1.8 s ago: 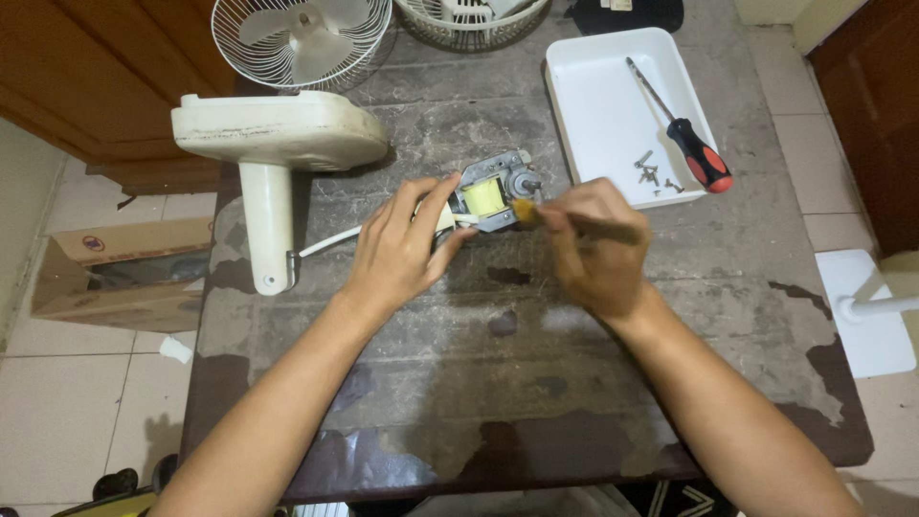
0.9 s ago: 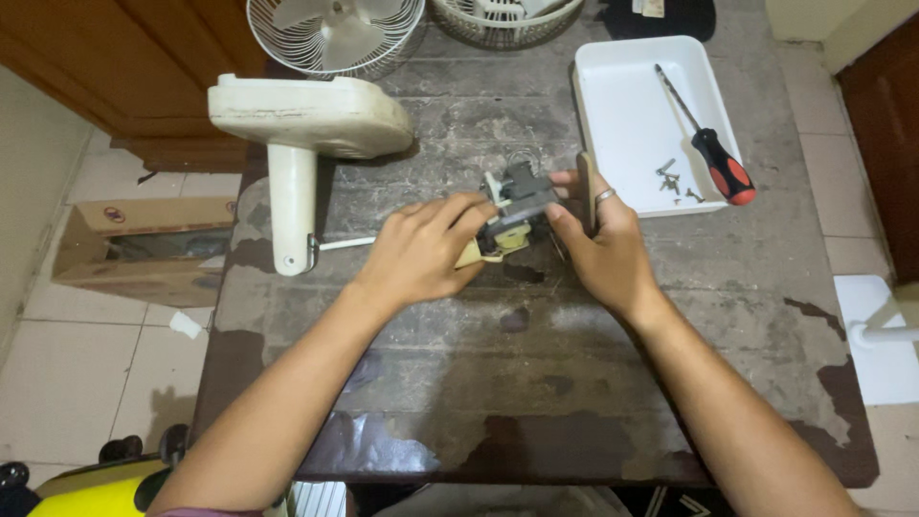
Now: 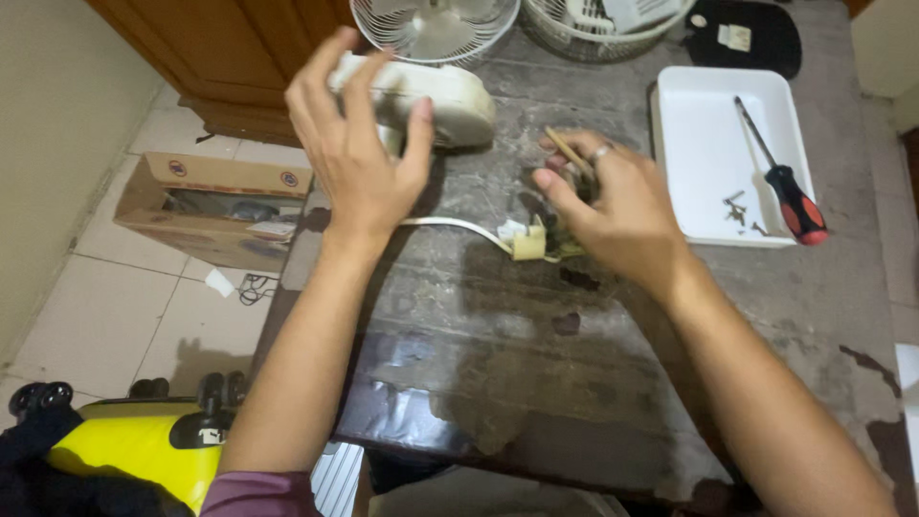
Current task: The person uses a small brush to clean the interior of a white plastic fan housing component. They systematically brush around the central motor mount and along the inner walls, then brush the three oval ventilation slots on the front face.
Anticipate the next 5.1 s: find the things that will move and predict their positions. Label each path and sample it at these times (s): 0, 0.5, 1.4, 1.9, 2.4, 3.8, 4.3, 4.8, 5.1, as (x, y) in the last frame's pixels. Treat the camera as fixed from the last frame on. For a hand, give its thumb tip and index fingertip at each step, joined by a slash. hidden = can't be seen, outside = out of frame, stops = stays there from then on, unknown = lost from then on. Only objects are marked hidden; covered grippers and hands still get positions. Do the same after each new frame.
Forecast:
white plastic fan housing: (409, 103) (415, 104) (499, 139) (530, 194) (542, 204) (573, 261) (574, 304) (593, 317) (590, 308)
small wooden-handled brush: (572, 155) (521, 108) (589, 117) (623, 121) (664, 219) (720, 244) (768, 339) (733, 376) (701, 351)
fan motor with white cord: (557, 223) (547, 239) (608, 234) (629, 117) (609, 136) stops
left hand: (421, 106)/(384, 61) (371, 81)/(331, 47) (412, 118)/(396, 68) (483, 157)/(477, 111) (505, 178)/(498, 123) (566, 263)/(545, 187) (569, 306)/(551, 232) (585, 324)/(577, 253) (586, 321)/(596, 260)
right hand: (545, 176)/(551, 156) (464, 140)/(508, 79) (577, 244)/(603, 197) (598, 148)/(625, 98) (636, 209)/(634, 173) (701, 237)/(677, 239) (807, 347)/(774, 302) (760, 394)/(760, 376) (698, 355)/(718, 351)

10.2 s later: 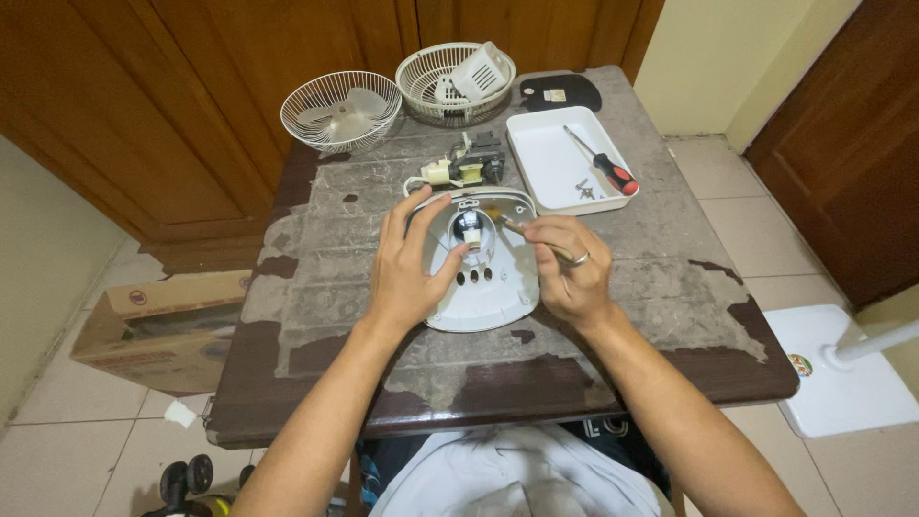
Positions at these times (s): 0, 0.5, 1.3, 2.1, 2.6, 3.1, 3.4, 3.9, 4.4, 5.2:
right hand: (532, 238)/(529, 233) (527, 242)/(534, 235) (514, 249)/(519, 243) (517, 252)/(524, 245) (528, 244)/(541, 234) (538, 234)/(541, 231) (544, 234)/(545, 232) (549, 235)/(552, 233) (519, 244)/(529, 240) (525, 242)/(532, 239)

